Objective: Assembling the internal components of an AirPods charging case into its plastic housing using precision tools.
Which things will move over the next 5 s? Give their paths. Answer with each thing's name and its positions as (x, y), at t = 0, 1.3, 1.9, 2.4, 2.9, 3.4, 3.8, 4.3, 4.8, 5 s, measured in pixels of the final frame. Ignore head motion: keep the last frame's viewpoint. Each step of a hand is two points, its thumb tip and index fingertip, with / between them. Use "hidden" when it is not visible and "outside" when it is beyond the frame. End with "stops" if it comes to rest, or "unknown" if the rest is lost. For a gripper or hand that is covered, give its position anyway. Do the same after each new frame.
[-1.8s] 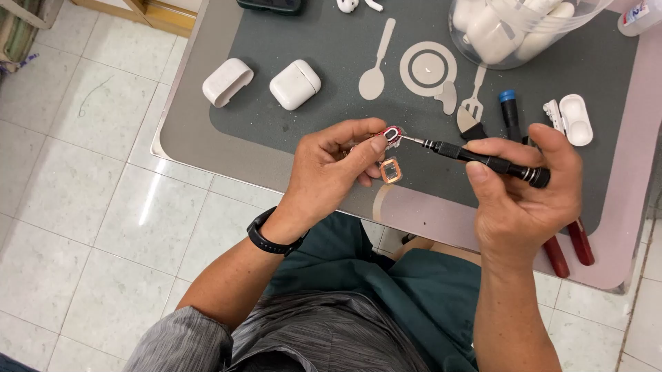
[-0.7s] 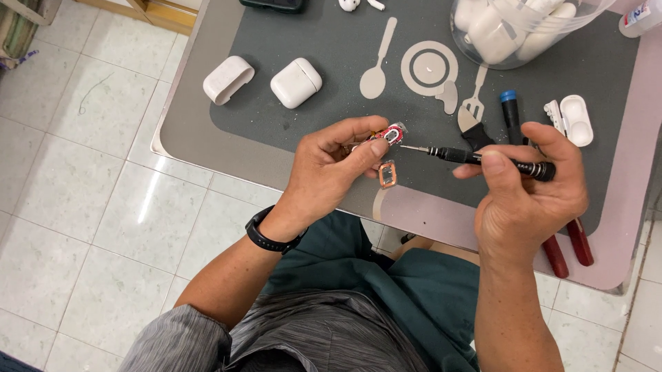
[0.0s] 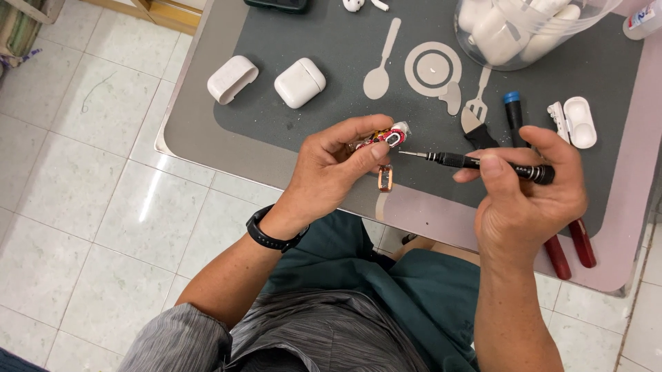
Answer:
black precision screwdriver: (480, 164) (483, 156) (483, 156) (490, 159) (500, 168) (492, 162) (492, 160) (497, 166) stops
charging case internal assembly with red circuit board and copper coil: (384, 139) (386, 138) (387, 140) (389, 140) (384, 149) (390, 162) (391, 158) hidden hidden hidden
left hand: (383, 149)/(392, 123) (386, 143)/(393, 124) (390, 143)/(395, 127) (393, 142)/(399, 128) (390, 146)/(389, 156) (429, 163)/(428, 139) (433, 158)/(431, 140) (424, 154)/(428, 142) (422, 154)/(424, 147) (423, 153)/(424, 146)
right hand: (492, 151)/(523, 132) (499, 144)/(518, 128) (495, 142)/(516, 129) (505, 149)/(537, 128) (520, 158)/(547, 137) (512, 149)/(531, 129) (516, 147)/(531, 128) (522, 156)/(545, 135) (517, 160)/(547, 139) (513, 161)/(545, 140)

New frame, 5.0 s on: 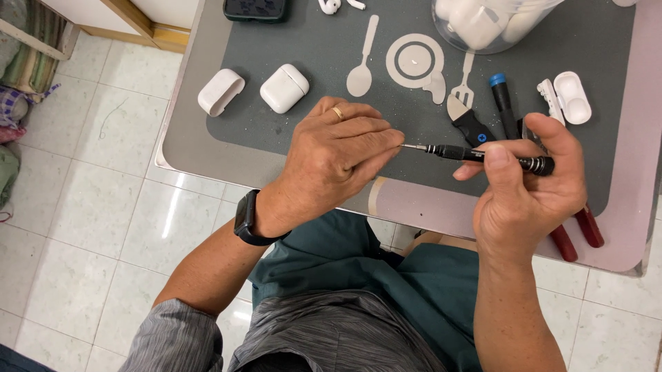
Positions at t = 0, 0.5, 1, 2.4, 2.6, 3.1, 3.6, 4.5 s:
black precision screwdriver: (479, 156) (481, 157) (485, 162) (467, 168) (475, 163) (476, 170) (480, 181) (478, 180)
left hand: (401, 145)/(399, 137) (402, 145)/(401, 137) (402, 136)/(400, 134) (386, 117)/(383, 132) (396, 134)/(391, 136) (398, 143)/(394, 142) (400, 149)/(393, 151) (404, 133)/(396, 143)
right hand: (496, 144)/(526, 119) (501, 144)/(528, 121) (505, 150)/(542, 129) (463, 156)/(514, 144) (479, 149)/(529, 131) (483, 159)/(535, 141) (485, 168)/(543, 151) (471, 162)/(525, 145)

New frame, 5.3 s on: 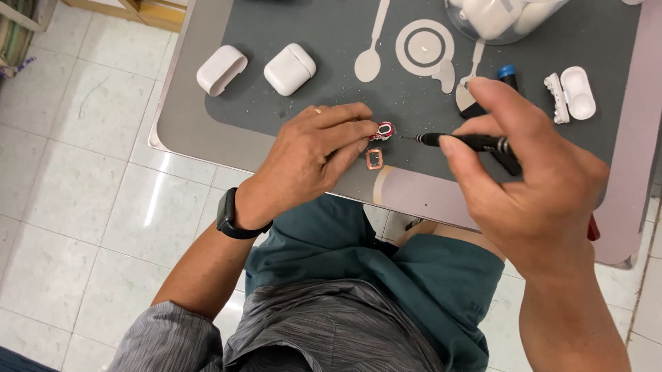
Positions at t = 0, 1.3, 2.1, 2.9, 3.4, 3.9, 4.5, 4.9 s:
black precision screwdriver: (471, 143) (449, 137) (438, 116) (429, 116) (429, 117) (427, 118) (427, 117) (502, 122)
right hand: (460, 121)/(480, 87) (434, 120)/(435, 90) (400, 120)/(407, 84) (395, 124)/(388, 68) (404, 124)/(391, 63) (417, 116)/(391, 70) (408, 116)/(400, 81) (493, 117)/(496, 101)

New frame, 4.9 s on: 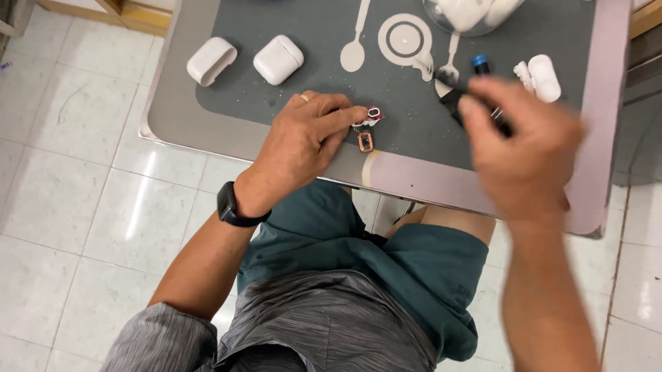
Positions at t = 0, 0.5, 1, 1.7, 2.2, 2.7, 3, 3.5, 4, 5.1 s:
black precision screwdriver: (478, 102) (436, 111) stops
charging case internal assembly with red circuit board and copper coil: (366, 117) (371, 155) (399, 351) outside outside outside outside outside outside outside
left hand: (346, 120)/(365, 113) (356, 174)/(355, 128) outside outside outside outside outside outside outside outside
right hand: (470, 98)/(472, 83) (417, 178)/(415, 148) (429, 343)/(433, 306) outside/(438, 348) (449, 348)/(440, 315) outside/(434, 359) outside/(445, 350) outside/(442, 339) outside/(430, 364) outside/(432, 354)

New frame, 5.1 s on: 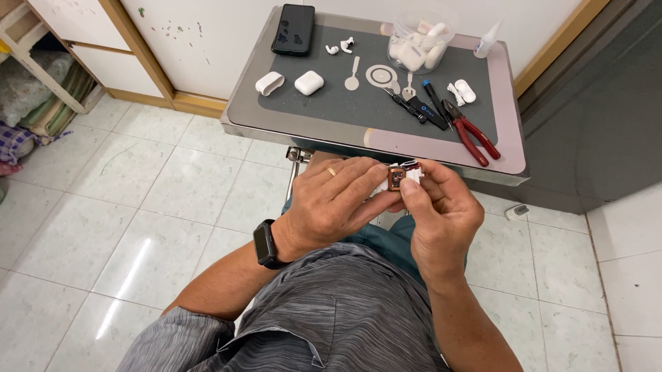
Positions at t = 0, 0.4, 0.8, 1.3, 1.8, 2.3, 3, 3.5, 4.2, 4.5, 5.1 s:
charging case internal assembly with red circuit board and copper coil: (399, 176) (400, 181) (400, 178) (397, 181) (395, 181) (386, 184) (393, 181) (396, 180) (405, 176) (396, 170) (394, 176)
left hand: (398, 190)/(387, 169) (399, 194)/(400, 163) (397, 191)/(394, 162) (396, 193)/(400, 163) (395, 195)/(401, 162) (381, 203)/(402, 166) (384, 193)/(389, 169) (385, 191)/(390, 172) (407, 205)/(410, 190) (397, 192)/(398, 183) (396, 180)/(388, 161)
right hand: (406, 182)/(414, 162) (407, 186)/(420, 164) (411, 184)/(417, 165) (404, 187)/(412, 164) (414, 184)/(410, 164) (409, 181)/(405, 163) (415, 185)/(409, 163) (419, 184)/(412, 164) (419, 182)/(419, 162) (406, 183)/(403, 163) (407, 184)/(406, 165)

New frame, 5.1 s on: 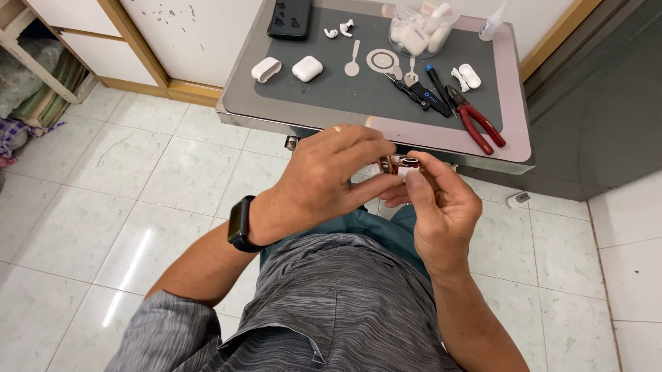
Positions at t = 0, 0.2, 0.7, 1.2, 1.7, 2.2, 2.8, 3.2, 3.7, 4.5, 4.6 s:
charging case internal assembly with red circuit board and copper coil: (397, 166) (405, 165) (388, 172) (401, 169) (405, 165) (411, 168) (409, 170) (407, 173) (403, 175) (407, 136) (405, 128)
left hand: (400, 170)/(391, 151) (415, 171)/(395, 161) (390, 183)/(400, 161) (408, 177)/(391, 160) (406, 171)/(391, 155) (401, 185)/(404, 160) (408, 184)/(397, 166) (400, 188)/(406, 164) (397, 189)/(394, 161) (396, 127)/(402, 131) (394, 115)/(397, 121)
right hand: (410, 175)/(410, 155) (408, 175)/(405, 156) (402, 174)/(396, 155) (418, 170)/(408, 155) (412, 178)/(411, 152) (411, 176)/(416, 153) (425, 172)/(414, 158) (414, 181)/(417, 158) (413, 184)/(420, 158) (416, 144)/(421, 134) (415, 141)/(423, 126)

